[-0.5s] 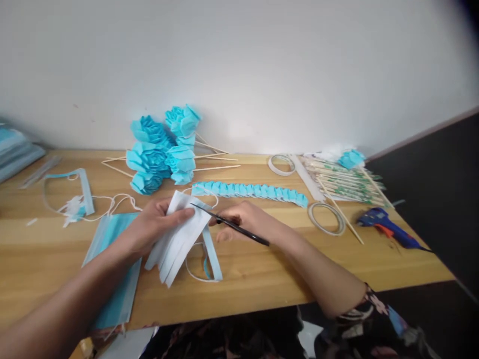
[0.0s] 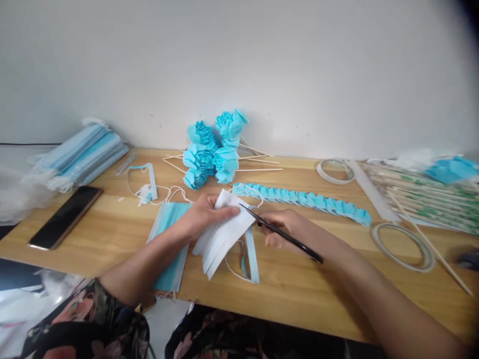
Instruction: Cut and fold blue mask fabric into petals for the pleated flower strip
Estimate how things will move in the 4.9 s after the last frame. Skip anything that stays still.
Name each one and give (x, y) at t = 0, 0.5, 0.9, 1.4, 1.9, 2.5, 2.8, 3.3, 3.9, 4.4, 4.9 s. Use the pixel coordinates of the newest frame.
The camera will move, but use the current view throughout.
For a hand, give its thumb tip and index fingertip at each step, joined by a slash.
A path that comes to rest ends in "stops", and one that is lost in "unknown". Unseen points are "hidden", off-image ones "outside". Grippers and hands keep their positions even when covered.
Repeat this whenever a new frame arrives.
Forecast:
black-handled scissors: (281, 233) (277, 236) (277, 235) (276, 233) (276, 230) (276, 237) (275, 237) (276, 234) (273, 233) (304, 210) (286, 215)
white pleated mask fabric: (225, 232) (224, 238) (224, 237) (223, 237) (225, 231) (227, 240) (227, 239) (227, 239) (226, 239) (251, 202) (222, 181)
left hand: (241, 211)/(238, 214) (243, 216)/(241, 218) (243, 216)/(240, 219) (242, 216)/(240, 218) (236, 205)/(235, 216) (242, 215)/(242, 224) (242, 214)/(241, 224) (241, 213)/(240, 224) (241, 212)/(241, 221) (240, 216)/(240, 212) (194, 165)/(202, 163)
right hand: (263, 242)/(251, 232) (255, 244)/(251, 237) (253, 240)/(256, 241) (251, 238)/(262, 243) (255, 236)/(271, 239) (253, 246)/(249, 239) (250, 243)/(251, 238) (251, 238)/(263, 243) (249, 236)/(263, 242) (275, 200)/(292, 217) (265, 205)/(260, 214)

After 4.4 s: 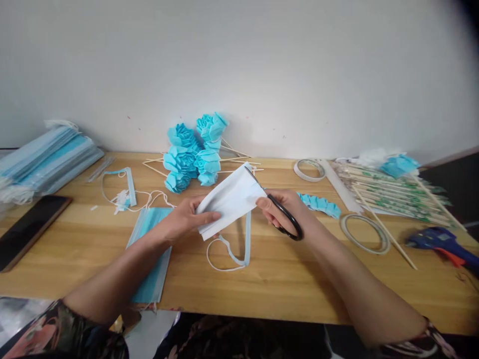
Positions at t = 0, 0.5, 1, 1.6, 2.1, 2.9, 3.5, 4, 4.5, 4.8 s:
black-handled scissors: (278, 206) (264, 213) (262, 212) (252, 225) (249, 227) (257, 218) (259, 216) (257, 217) (249, 227) (252, 228)
white pleated mask fabric: (231, 201) (202, 183) (202, 175) (191, 195) (188, 194) (207, 200) (214, 207) (209, 204) (193, 195) (191, 188)
left hand: (221, 216)/(221, 213) (172, 167)/(181, 166) (178, 185)/(209, 187) (201, 186)/(205, 180) (201, 185)/(201, 183) (217, 199)/(220, 204) (225, 206)/(224, 224) (222, 206)/(223, 215) (210, 194)/(210, 184) (208, 193)/(205, 181)
right hand: (252, 199)/(269, 214) (244, 204)/(241, 213) (248, 196)/(238, 210) (232, 217)/(228, 222) (236, 221)/(224, 224) (249, 201)/(244, 226) (249, 198)/(249, 225) (247, 199)/(249, 228) (230, 218)/(231, 227) (233, 224)/(227, 226)

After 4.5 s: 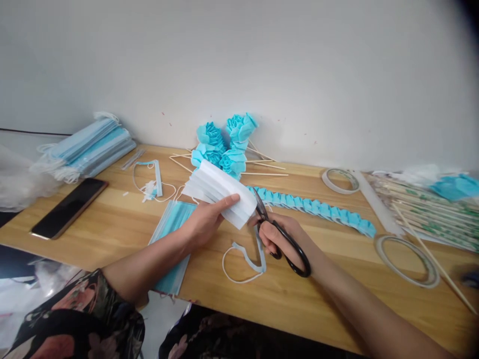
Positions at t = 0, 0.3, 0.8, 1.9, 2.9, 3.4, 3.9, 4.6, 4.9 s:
black-handled scissors: (277, 233) (281, 235) (281, 235) (282, 233) (281, 229) (284, 265) stops
white pleated mask fabric: (219, 193) (217, 186) (217, 182) (219, 183) (223, 177) (216, 245) (213, 252) (224, 243) (224, 243)
mask edge strip with ear loop: (261, 252) (261, 252) (261, 252) (261, 252) (261, 252) (261, 290) (262, 297) (266, 299) (266, 300)
left hand: (238, 194)/(236, 184) (235, 193)/(230, 180) (237, 194)/(233, 188) (238, 194)/(234, 195) (231, 182)/(229, 183) (85, 203)/(63, 184) (89, 204)/(64, 185) (76, 233)/(70, 221) (103, 206)/(100, 197)
right hand: (259, 221)/(254, 230) (263, 228)/(251, 229) (258, 233)/(251, 231) (257, 229)/(253, 229) (259, 226)/(254, 226) (267, 287)/(254, 276) (262, 275)/(252, 271) (269, 285)/(252, 270) (267, 285)/(252, 270)

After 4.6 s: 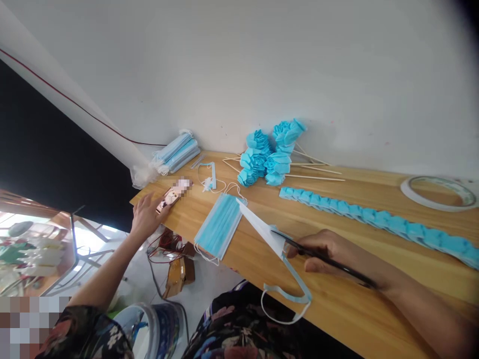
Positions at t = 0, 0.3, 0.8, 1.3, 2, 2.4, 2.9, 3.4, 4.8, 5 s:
left hand: (167, 206)/(164, 199) (181, 192)/(179, 186) (175, 159)/(174, 151) (179, 200)/(168, 181) (176, 195)/(165, 179) (180, 191)/(169, 175) (192, 191)/(192, 182) (180, 194)/(168, 178) (179, 192)/(167, 173) (180, 192)/(167, 173)
right hand: (302, 268)/(289, 260) (300, 267)/(288, 260) (296, 276)/(286, 264) stops

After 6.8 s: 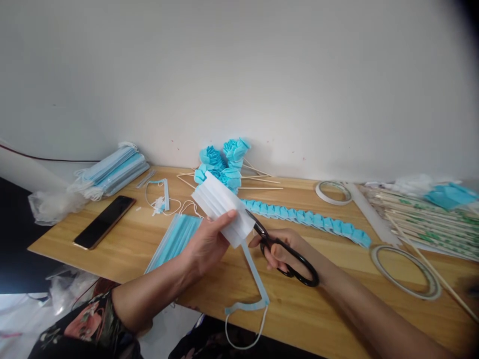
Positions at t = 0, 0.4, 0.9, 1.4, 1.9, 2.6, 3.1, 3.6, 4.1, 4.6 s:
white pleated mask fabric: (223, 208) (227, 196) (229, 201) (230, 206) (230, 206) (229, 206) (229, 206) (229, 209) (232, 209) (234, 211)
left hand: (232, 208)/(235, 205) (243, 205)/(240, 202) (241, 208)/(238, 205) (242, 211)/(241, 209) (239, 210)/(239, 210) (238, 210)/(239, 209) (239, 210)/(238, 208) (243, 214)/(240, 212) (246, 216)/(244, 214) (243, 214)/(244, 219)
right hand: (271, 246)/(250, 248) (272, 239)/(253, 239) (264, 241)/(252, 238) (258, 244)/(253, 245) (258, 239)/(255, 245) (256, 239)/(255, 244) (255, 242)/(253, 242) (259, 245)/(254, 245) (257, 240)/(260, 247) (259, 239)/(261, 249)

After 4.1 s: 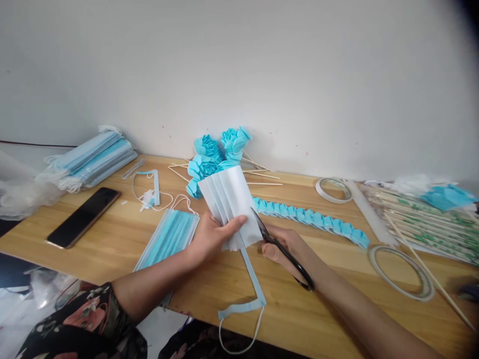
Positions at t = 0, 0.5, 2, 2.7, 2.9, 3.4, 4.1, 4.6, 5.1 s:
white pleated mask fabric: (230, 207) (233, 210) (234, 211) (233, 210) (234, 213) (238, 221) stops
left hand: (246, 216)/(243, 213) (243, 214)/(243, 218) (242, 214)/(243, 217) (240, 209)/(240, 204) (243, 210)/(240, 206) (247, 218)/(244, 217) (251, 224)/(248, 223) (242, 217)/(246, 224) (242, 216)/(243, 222)
right hand: (260, 245)/(260, 249) (261, 244)/(261, 251) (258, 239)/(267, 252) (255, 241)/(263, 251) (256, 244)/(257, 247) (260, 242)/(255, 244) (259, 241)/(260, 247) (263, 235)/(264, 246) (263, 232)/(269, 246)

